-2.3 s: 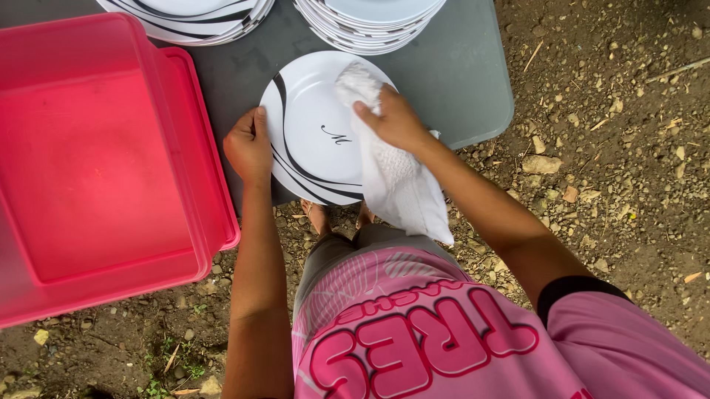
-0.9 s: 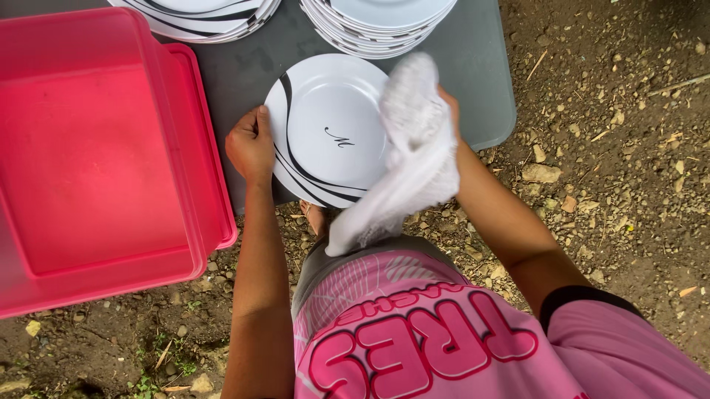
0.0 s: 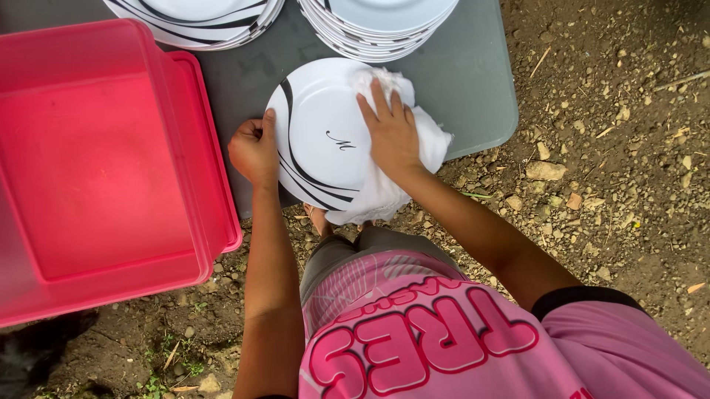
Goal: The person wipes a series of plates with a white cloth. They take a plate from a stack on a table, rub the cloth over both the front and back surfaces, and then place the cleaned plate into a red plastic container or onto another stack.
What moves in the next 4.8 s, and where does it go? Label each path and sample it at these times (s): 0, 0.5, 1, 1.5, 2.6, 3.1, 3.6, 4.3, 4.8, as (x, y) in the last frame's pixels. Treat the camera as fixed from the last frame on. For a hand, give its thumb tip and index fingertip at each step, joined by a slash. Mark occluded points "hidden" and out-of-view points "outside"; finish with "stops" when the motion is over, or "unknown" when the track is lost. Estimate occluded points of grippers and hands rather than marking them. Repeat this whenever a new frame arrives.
white cloth: (394, 155) (384, 191) (443, 213) (437, 189) (361, 160) (361, 158) (341, 162) (396, 162) (323, 126)
white plate with black swirls: (336, 134) (337, 136) (335, 134) (318, 182) (318, 138) (311, 130) (314, 130) (312, 135) (334, 113)
left hand: (272, 111)/(269, 129) (272, 110)/(268, 130) (260, 140)/(249, 147) (261, 200)/(250, 178) (248, 130)/(261, 151) (243, 131)/(259, 157) (244, 132)/(258, 157) (230, 130)/(257, 140) (241, 130)/(275, 144)
right hand: (381, 130)/(363, 96) (359, 213)/(332, 199) (510, 163)/(491, 149) (471, 146)/(445, 139) (331, 155)/(327, 110) (342, 129)/(337, 84) (311, 155)/(277, 125) (387, 150)/(383, 110) (319, 121)/(293, 82)

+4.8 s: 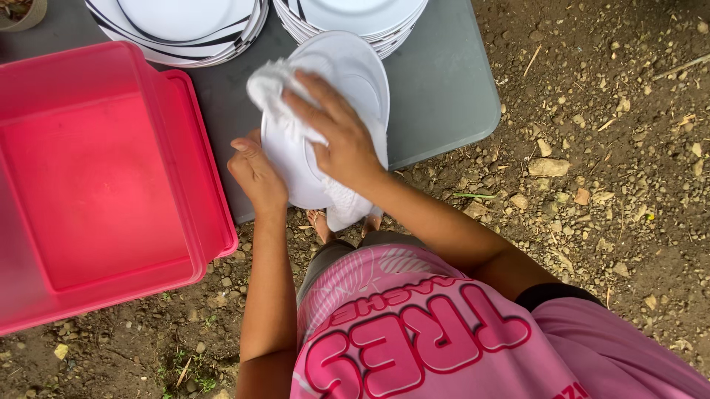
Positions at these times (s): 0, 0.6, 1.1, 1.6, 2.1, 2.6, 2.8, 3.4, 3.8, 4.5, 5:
white cloth: (316, 133) (362, 141) (408, 168) (344, 192) (341, 169) (370, 171) (387, 178) (451, 209) (472, 204) (486, 210) (588, 227)
white plate with black swirls: (327, 120) (330, 130) (319, 126) (341, 115) (353, 142) (275, 83) (195, 9) outside outside (168, 50) (168, 50)
white plate with black swirls: (353, 3) (353, 3) (353, 3) (353, 3) (353, 3) (353, 3) (353, 3) (353, 3) (353, 3) (335, 93) (324, 152)
left hand: (237, 141)/(273, 153) (259, 134)/(263, 166) (239, 143)/(259, 173) (239, 152)/(287, 135) (291, 147)/(289, 184) (205, 140)/(232, 181) (200, 31)/(190, 24) (224, 41)/(223, 2) (265, 13)/outside unknown
right hand: (313, 129)/(283, 93) (354, 91)/(336, 52) (408, 165)/(398, 145) (341, 205)/(320, 195) (346, 142)/(327, 110) (400, 96)/(397, 89) (397, 148)/(391, 140) (482, 184)/(474, 170) (509, 184)/(501, 168) (532, 191)/(524, 169) (575, 185)/(569, 142)

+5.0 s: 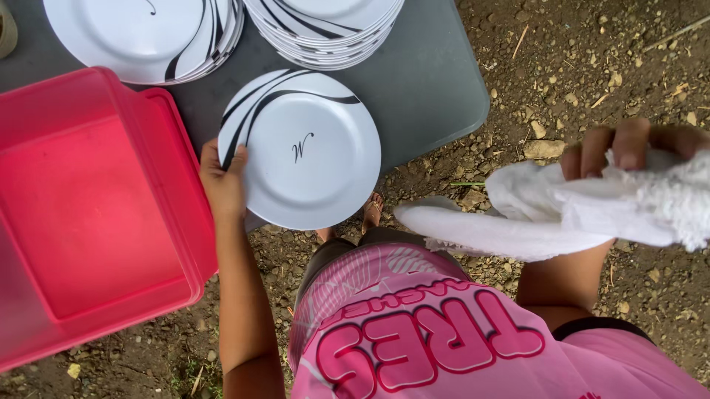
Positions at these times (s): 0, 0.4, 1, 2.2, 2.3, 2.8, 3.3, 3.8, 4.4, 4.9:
white cloth: (577, 208) (359, 155) (319, 182) (338, 167) (349, 173) (421, 172) (293, 151) (286, 140) (270, 149) (244, 145)
white plate with black swirls: (300, 150) (292, 145) (288, 146) (293, 148) (292, 147) (289, 145) (292, 140) (294, 139) (301, 148) (312, 124)
left hand: (240, 144)/(233, 140) (244, 146)/(235, 146) (233, 141)/(232, 137) (237, 141)/(233, 138) (237, 142)/(234, 138) (266, 152)/(253, 135) (265, 160)/(257, 141) (268, 164)/(260, 155) (277, 164)/(269, 157) (279, 163)/(272, 167)
right hand: (561, 166)/(553, 122) (347, 99)/(345, 71) (288, 188)/(262, 164) (308, 189)/(277, 175) (327, 201)/(296, 189) (418, 144)/(407, 129) (262, 128)/(228, 93) (263, 122)/(232, 81) (248, 139)/(243, 99) (245, 139)/(249, 94)

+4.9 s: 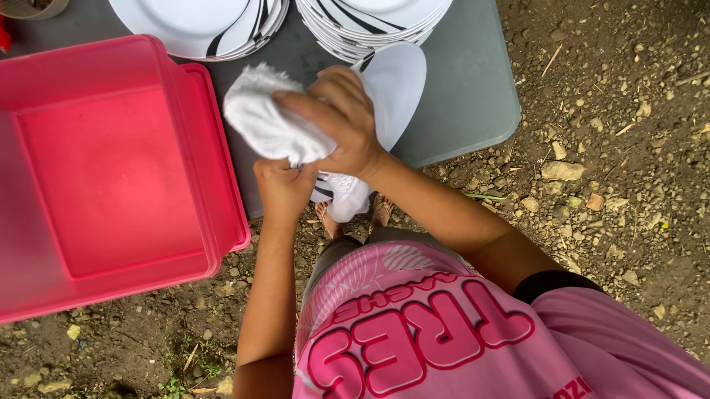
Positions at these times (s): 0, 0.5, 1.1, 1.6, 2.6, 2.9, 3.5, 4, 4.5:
white cloth: (294, 127) (389, 112) (393, 135) (472, 118) (373, 142) (371, 148) (381, 148) (384, 164) (363, 180)
white plate with black swirls: (366, 116) (354, 139) (355, 124) (360, 153) (328, 132) stops
left hand: (314, 151)/(307, 155) (331, 158)/(317, 151) (312, 144)/(302, 152) (270, 147)/(295, 145) (263, 133)/(272, 150) stops
right hand: (294, 122)/(309, 78) (378, 45)/(395, 19) (445, 61)/(440, 62) (514, 84)/(472, 81) (318, 131)/(324, 94) (321, 115)/(319, 81) (336, 106)/(338, 76) (360, 152)/(358, 123) (346, 184)/(339, 154)

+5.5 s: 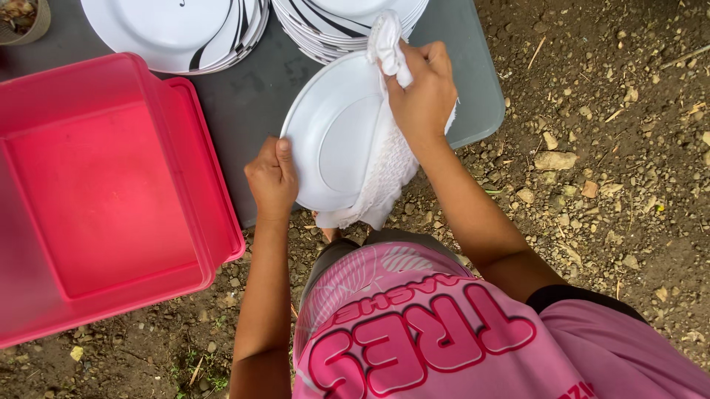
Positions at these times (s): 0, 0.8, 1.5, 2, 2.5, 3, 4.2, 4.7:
white cloth: (386, 139) (345, 157) (421, 145) (384, 124) (415, 153) (458, 173) (488, 193) (489, 195)
white plate with black swirls: (346, 131) (343, 75) (321, 90) (372, 157) (343, 110) outside outside (183, 11)
left hand: (284, 135)/(286, 154) (258, 135)/(292, 148) (213, 128)/(245, 130) (306, 144)/(315, 162) (239, 133)/(260, 173) (225, 6)/outside (154, 25)/(103, 43) outside
right hand: (382, 75)/(391, 38) (322, 180)/(312, 144) (421, 114)/(431, 94) (353, 136)/(336, 103) (435, 75)/(432, 76) (481, 135)/(473, 134) (533, 160)/(524, 154) (538, 161)/(527, 155)

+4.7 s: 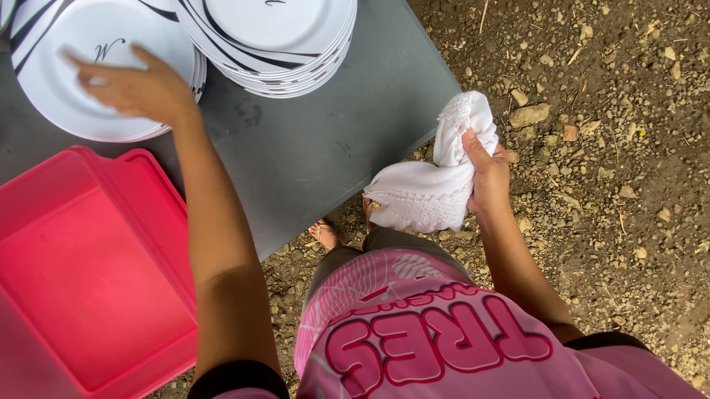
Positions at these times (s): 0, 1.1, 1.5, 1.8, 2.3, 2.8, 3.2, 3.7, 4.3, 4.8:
white cloth: (438, 177) (509, 155) (493, 132) (329, 175) (326, 181) (384, 184) (336, 149) (334, 158) (334, 168) (331, 168)
white plate with black swirls: (266, 9) (269, 157) (291, 178) (294, 176) (294, 174) (292, 176) (294, 175) (299, 169) (301, 184) (303, 183)
left hand: (142, 55)/(81, 66) (190, 152)/(191, 151) (230, 180)/(232, 179) (217, 174)/(227, 181) (220, 176)/(220, 176) (219, 176)/(219, 172) (218, 175)/(224, 175) (224, 177)/(226, 174) (262, 200)/(243, 210) (261, 200)/(244, 210)
right hand: (472, 133)/(462, 131) (574, 120)/(551, 94) (511, 108)/(486, 73) (297, 139)/(288, 114) (275, 194)/(245, 172) (344, 190)/(319, 185) (269, 172)/(238, 142) (263, 175)/(234, 145) (266, 196)/(230, 173) (262, 186)/(233, 156)

